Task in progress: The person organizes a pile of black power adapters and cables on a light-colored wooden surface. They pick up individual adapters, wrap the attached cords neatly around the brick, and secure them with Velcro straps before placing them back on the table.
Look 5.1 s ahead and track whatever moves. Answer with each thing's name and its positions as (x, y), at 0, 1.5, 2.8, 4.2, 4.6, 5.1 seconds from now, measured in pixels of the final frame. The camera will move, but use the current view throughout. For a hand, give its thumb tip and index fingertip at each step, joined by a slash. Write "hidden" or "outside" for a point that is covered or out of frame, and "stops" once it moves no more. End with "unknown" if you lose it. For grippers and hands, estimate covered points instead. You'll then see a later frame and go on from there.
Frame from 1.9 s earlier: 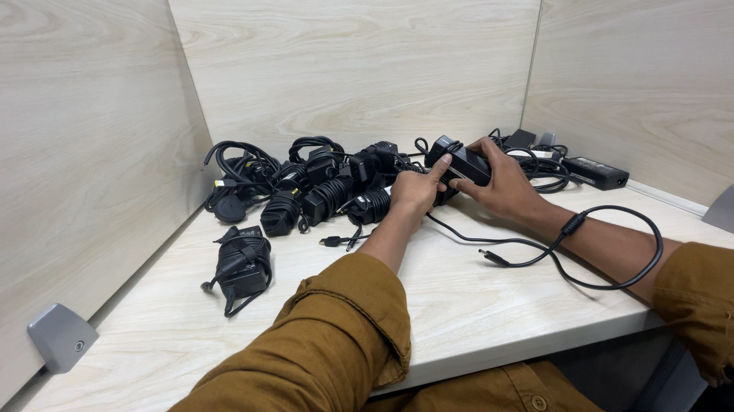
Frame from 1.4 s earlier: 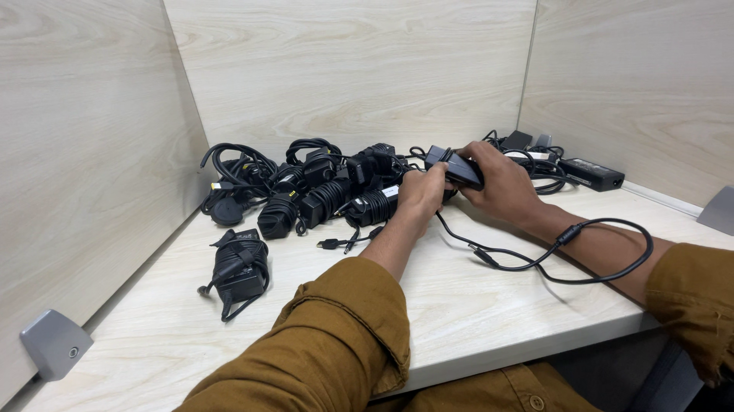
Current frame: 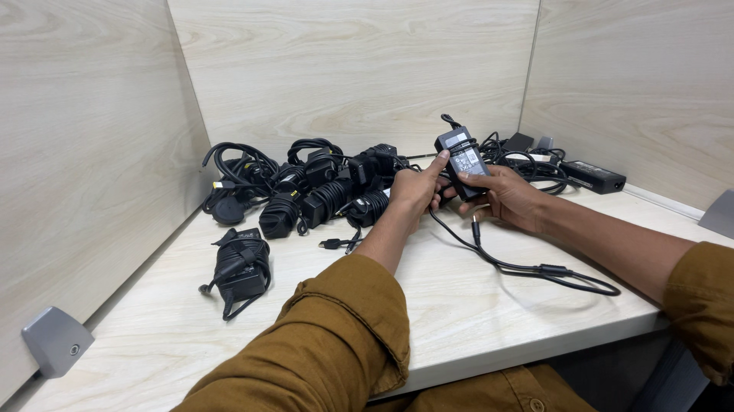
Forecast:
black power adapter with cord: (463, 162) (449, 169) (459, 164) (460, 153) stops
right hand: (461, 175)/(452, 181) (449, 196)/(450, 173) (462, 167)/(461, 181) (464, 156)/(471, 143) (464, 154)/(469, 134) (458, 164)/(465, 158)

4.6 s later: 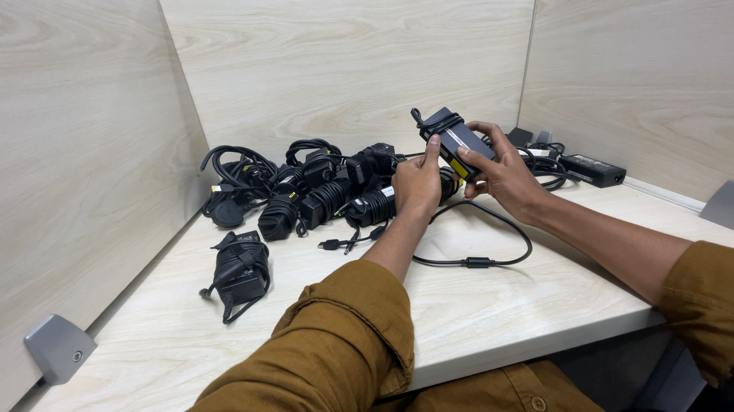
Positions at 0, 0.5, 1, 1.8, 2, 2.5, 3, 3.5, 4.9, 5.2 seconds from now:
black power adapter with cord: (458, 144) (457, 146) (455, 153) (454, 153) (453, 153) (456, 152) (453, 153) (455, 151) (444, 166) (442, 168)
left hand: (437, 137)/(446, 178) (436, 145)/(446, 179) (436, 140)/(438, 177) (439, 136)/(440, 174) (444, 135)/(432, 171) (453, 139)/(431, 174) (433, 150)/(443, 166) (425, 159)/(438, 158) (455, 151)/(419, 157) (448, 154)/(417, 167)
right hand: (459, 150)/(464, 129) (453, 161)/(461, 154) (451, 181)/(460, 153) (471, 144)/(457, 178) (471, 147)/(463, 182) (477, 145)/(462, 177) (463, 159)/(461, 171) (457, 170)/(458, 167) (455, 176)/(450, 187) (446, 184)/(451, 192)

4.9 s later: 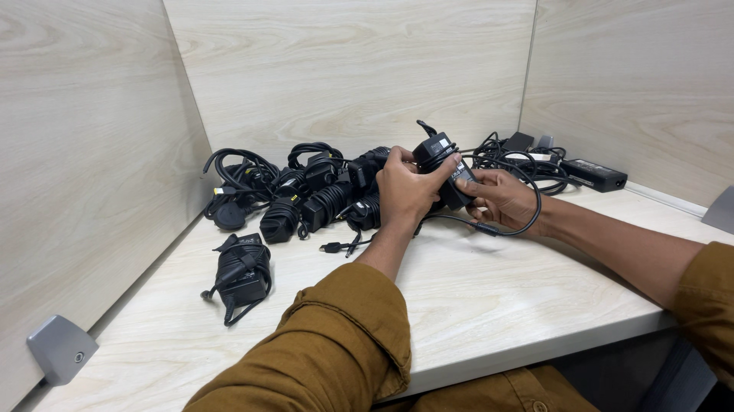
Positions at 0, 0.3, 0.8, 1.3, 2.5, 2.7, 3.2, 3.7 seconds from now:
black power adapter with cord: (446, 171) (445, 173) (447, 175) (472, 195) (492, 184) (473, 166) (429, 157) (429, 166)
left hand: (457, 156)/(422, 161) (451, 159)/(420, 171) (449, 162)/(421, 167) (464, 201)/(447, 190) (494, 189)/(468, 162) (478, 173)/(455, 153) (433, 157)/(423, 172) (441, 163)/(416, 163)
right hand: (458, 181)/(452, 191) (449, 188)/(454, 196) (481, 148)/(461, 171) (475, 154)/(478, 173) (483, 175)/(481, 184) (478, 169)/(482, 182) (445, 198)/(454, 206) (448, 201)/(454, 204)

